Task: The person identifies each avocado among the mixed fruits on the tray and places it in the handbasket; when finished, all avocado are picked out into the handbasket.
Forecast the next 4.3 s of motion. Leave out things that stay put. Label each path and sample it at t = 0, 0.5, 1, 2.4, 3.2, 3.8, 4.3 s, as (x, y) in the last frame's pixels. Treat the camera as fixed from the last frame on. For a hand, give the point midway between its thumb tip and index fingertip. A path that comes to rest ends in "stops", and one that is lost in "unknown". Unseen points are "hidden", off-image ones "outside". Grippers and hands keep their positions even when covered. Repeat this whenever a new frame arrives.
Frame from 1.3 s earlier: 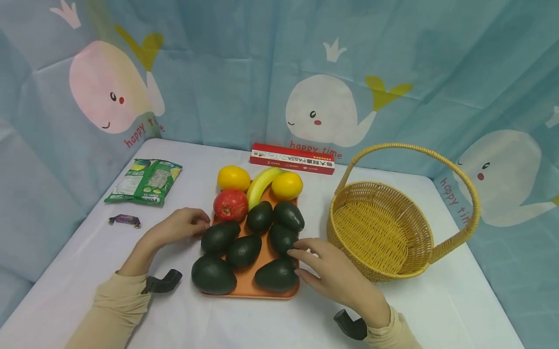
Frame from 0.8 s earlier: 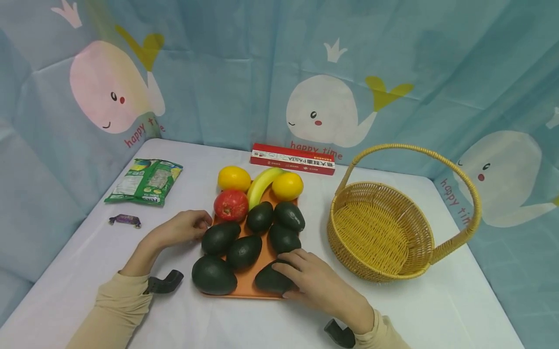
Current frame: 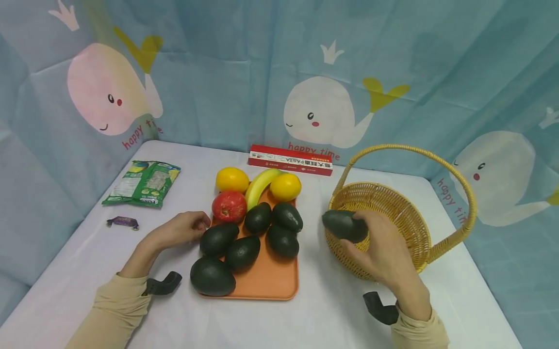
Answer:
dark green avocado: (345, 226) (356, 238) stops
dark green avocado: (283, 241) (283, 241) (283, 241) (276, 251) (387, 221) (383, 242) hidden
right hand: (344, 234) (355, 247) (356, 247) (272, 259) (386, 224) (379, 242) (348, 231)

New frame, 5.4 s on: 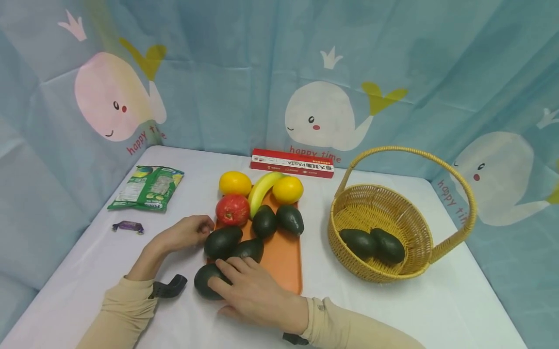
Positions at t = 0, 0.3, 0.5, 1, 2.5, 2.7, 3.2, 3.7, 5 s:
dark green avocado: (214, 281) (218, 280) (229, 280) (279, 252) (376, 246) stops
dark green avocado: (247, 252) (247, 252) (247, 252) (247, 252) (247, 252) (247, 252) (247, 252) (257, 249) (365, 228)
right hand: (208, 299) (204, 293) (211, 292) (261, 260) (371, 238) (363, 230) (290, 237) (241, 262) (360, 228)

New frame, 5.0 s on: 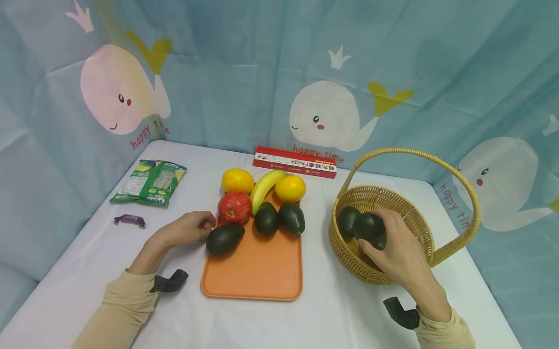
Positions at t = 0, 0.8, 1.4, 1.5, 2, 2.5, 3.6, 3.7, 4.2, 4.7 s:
dark green avocado: (369, 229) (364, 244) stops
dark green avocado: (292, 218) (292, 218) (292, 218) (292, 218) (292, 218) (290, 219) (290, 244) (297, 245) (382, 227) (383, 240)
right hand: (363, 229) (357, 242) (347, 233) (338, 231) (282, 222) (280, 222) (278, 245) (286, 242) (376, 228) (380, 244)

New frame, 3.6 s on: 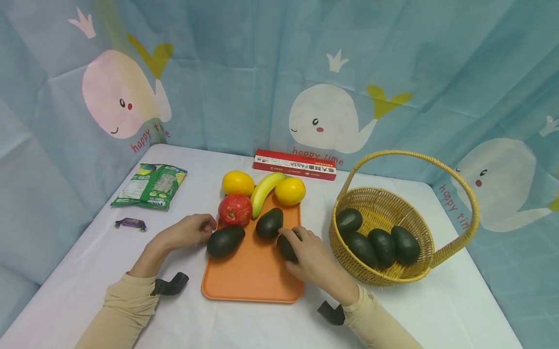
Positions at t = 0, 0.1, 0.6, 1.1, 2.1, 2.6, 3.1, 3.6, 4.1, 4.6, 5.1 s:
dark green avocado: (290, 245) (297, 246) (381, 228) (383, 243) (380, 220) stops
dark green avocado: (269, 224) (269, 224) (269, 224) (269, 224) (269, 224) (269, 224) (278, 233) (286, 239) (337, 224) (367, 233) (358, 232)
right hand: (278, 247) (287, 243) (375, 229) (379, 245) (379, 244) (327, 224) (261, 246) (274, 247) (325, 226) (360, 232) (350, 232)

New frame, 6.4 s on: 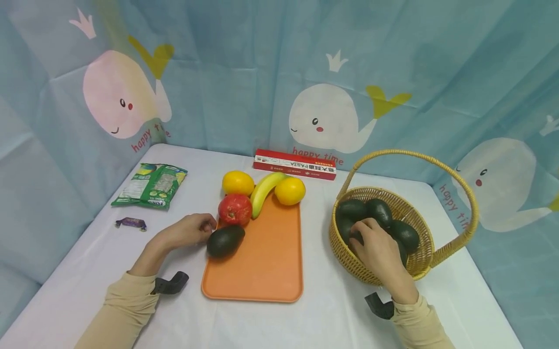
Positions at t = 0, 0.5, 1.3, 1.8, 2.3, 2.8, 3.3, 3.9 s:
dark green avocado: (225, 241) (225, 241) (230, 248) (241, 252) (292, 236) (390, 235) (383, 249) (375, 257)
right hand: (347, 239) (285, 231) (218, 258) (226, 260) (281, 241) (384, 229) (372, 249) (368, 242)

